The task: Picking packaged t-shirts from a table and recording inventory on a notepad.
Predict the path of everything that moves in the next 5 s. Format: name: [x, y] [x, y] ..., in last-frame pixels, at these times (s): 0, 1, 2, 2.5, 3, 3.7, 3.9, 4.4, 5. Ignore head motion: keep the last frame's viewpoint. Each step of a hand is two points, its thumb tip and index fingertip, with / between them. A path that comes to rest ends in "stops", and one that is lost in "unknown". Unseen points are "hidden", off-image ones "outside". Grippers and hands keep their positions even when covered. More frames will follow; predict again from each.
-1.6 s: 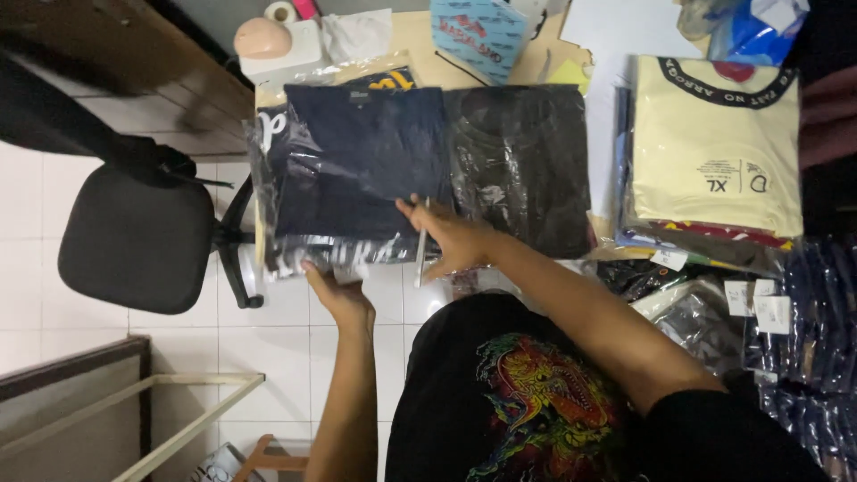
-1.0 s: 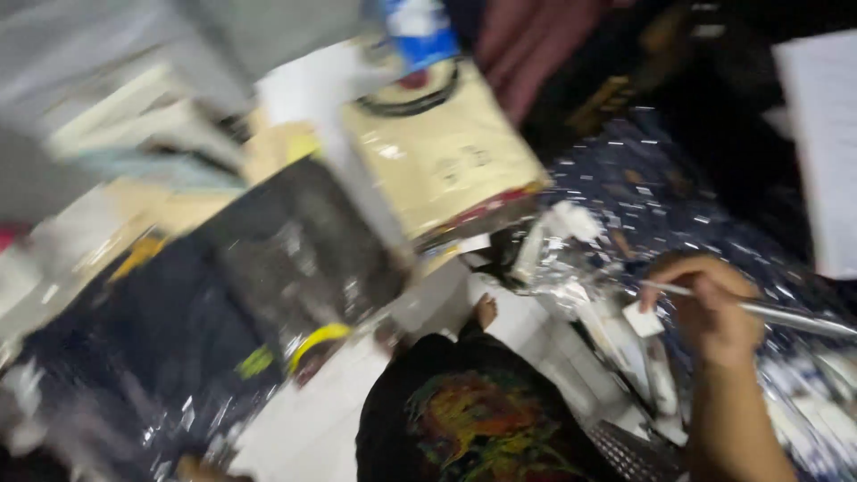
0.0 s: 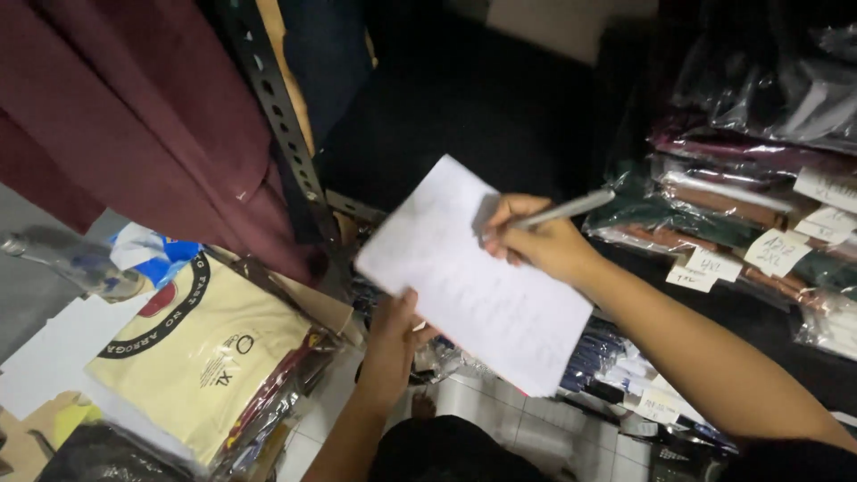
silver pen: [556, 212] [507, 188] [526, 177] [510, 192] [504, 197] [503, 195] [504, 191] [503, 193] [514, 186]
left hand: [415, 294]/[416, 269] [423, 268]/[414, 246] stops
right hand: [488, 231]/[492, 232] [446, 201]/[465, 212] [465, 197]/[483, 206] [446, 211]/[475, 218] [441, 219]/[467, 223] [443, 213]/[467, 220] [441, 213]/[469, 219] [439, 211]/[463, 219] [451, 201]/[473, 214]

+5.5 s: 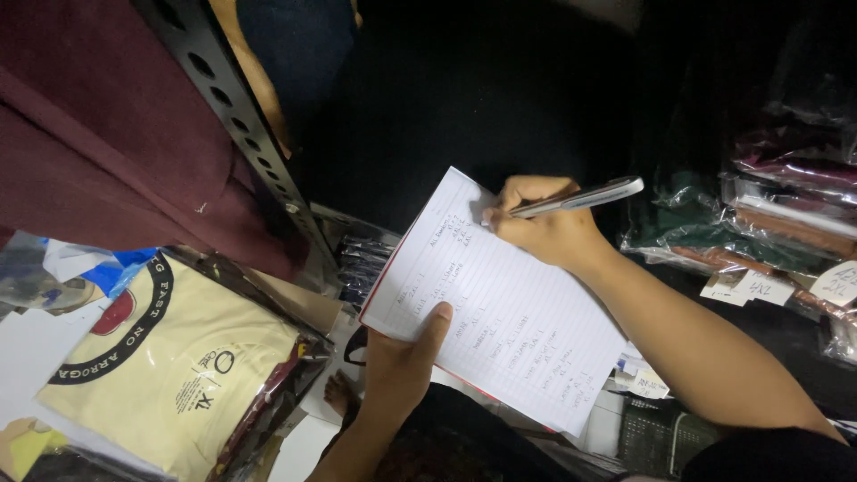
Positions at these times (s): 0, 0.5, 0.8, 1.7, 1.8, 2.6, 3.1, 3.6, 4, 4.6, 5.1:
silver pen: [566, 202] [557, 202] [547, 206] [554, 201] [553, 200] [552, 202] [557, 199] [549, 207] [632, 226] [556, 277] [346, 479]
white lined notepad: [491, 301] [491, 301] [490, 300] [490, 301] [491, 302] [492, 302] [490, 303] [489, 302] [486, 307] [379, 394] outside
left hand: [445, 309]/[431, 276] [445, 309]/[430, 274] [445, 309]/[432, 274] [445, 310]/[426, 275] [444, 309]/[429, 275] [445, 310]/[429, 275] [445, 310]/[429, 274] [444, 310]/[427, 272] [441, 318]/[417, 275] [312, 436]/[301, 405] outside
right hand: [482, 217]/[513, 234] [476, 220]/[503, 234] [467, 224]/[493, 236] [477, 220]/[509, 235] [475, 219]/[509, 234] [474, 219]/[504, 235] [477, 218]/[504, 233] [475, 225]/[504, 239] [573, 195]/[514, 185] [503, 256]/[477, 236] outside/[335, 450]

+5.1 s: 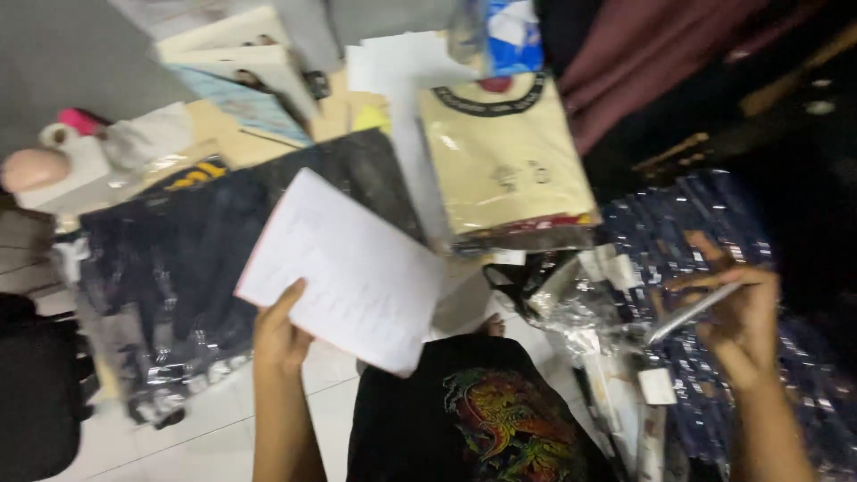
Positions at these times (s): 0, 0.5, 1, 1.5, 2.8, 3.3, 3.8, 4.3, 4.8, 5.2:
silver pen: [696, 309] [428, 296] [410, 286] [393, 278] [632, 148] [606, 194] [657, 197] [665, 191] [673, 186] [679, 182]
white lined notepad: [343, 272] [169, 308] stops
packaged charcoal t-shirt with yellow arc: [351, 181] [351, 181] [330, 226] [330, 222] [479, 104] [510, 153] [515, 156] [518, 161] [528, 156] [523, 152]
left hand: [302, 284]/[294, 265] [114, 311]/[93, 304] [178, 328]/[172, 321] [305, 363]/[300, 351] [431, 193]/[421, 186] [466, 203]/[451, 199] [483, 277]/[450, 215] [459, 265]/[449, 244] [454, 238]/[460, 234] [443, 219]/[453, 227]
right hand: [704, 323]/[717, 284] [409, 272]/[412, 265] [354, 249]/[407, 230] [374, 247]/[403, 238] [575, 144]/[599, 120] [582, 171]/[595, 174] [618, 209]/[631, 196] [618, 234]/[624, 221] [631, 226]/[633, 213] [630, 197]/[636, 202]

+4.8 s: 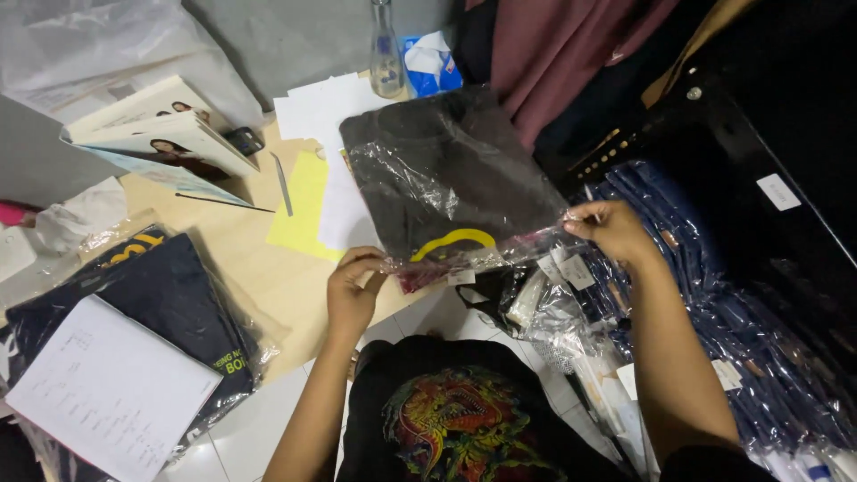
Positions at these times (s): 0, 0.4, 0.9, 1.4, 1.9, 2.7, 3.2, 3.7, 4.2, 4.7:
silver pen: [594, 185] [600, 180] [599, 216] [599, 254] [599, 292] [238, 327] [283, 310] [344, 287] [434, 253] [538, 219]
white lined notepad: [114, 388] [114, 388] [114, 388] [114, 388] [114, 388] [114, 388] [114, 388] [147, 376] [129, 390] [125, 389]
packaged navy t-shirt with green lettering: [131, 328] [131, 328] [131, 328] [131, 328] [131, 328] [131, 328] [128, 344] [155, 334] [351, 208] [444, 175]
left hand: [389, 269]/[393, 265] [375, 252]/[385, 260] [380, 284]/[373, 271] [401, 273]/[402, 276] [326, 318]/[315, 308] [82, 434]/[25, 452] [12, 463]/outside [84, 415]/[76, 422] [78, 428]/[68, 438] [78, 427]/[60, 450]
right hand: [563, 229]/[564, 216] [559, 200]/[565, 205] [561, 226]/[560, 209] [540, 215]/[548, 208] [562, 249]/[559, 253] [218, 362]/[227, 339] [151, 374]/[207, 344] [179, 363]/[187, 340] [383, 229]/[375, 189] [518, 198]/[534, 180]

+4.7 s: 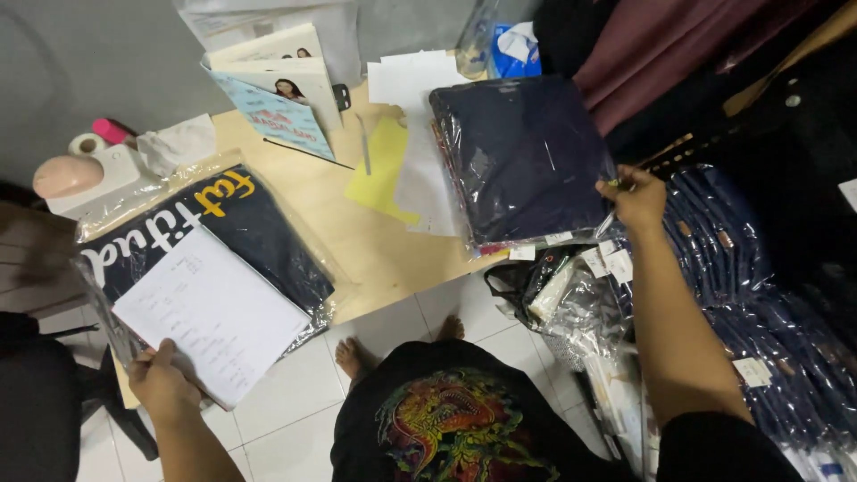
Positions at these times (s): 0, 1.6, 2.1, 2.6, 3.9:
white lined notepad: [210, 316] [177, 404] [179, 408] [180, 411] [224, 408]
packaged navy "fattitude" t-shirt: [212, 265] [385, 187] [514, 136] stops
packaged black t-shirt with small red logo: hidden [210, 290] [210, 290] [210, 290] [418, 176]
left hand: [168, 343]/[154, 361] [122, 432]/[128, 409] unknown
right hand: [597, 186]/[613, 171] [480, 169]/[489, 106] [598, 190]/[604, 185] [630, 171]/[672, 177] [449, 222]/[439, 182]

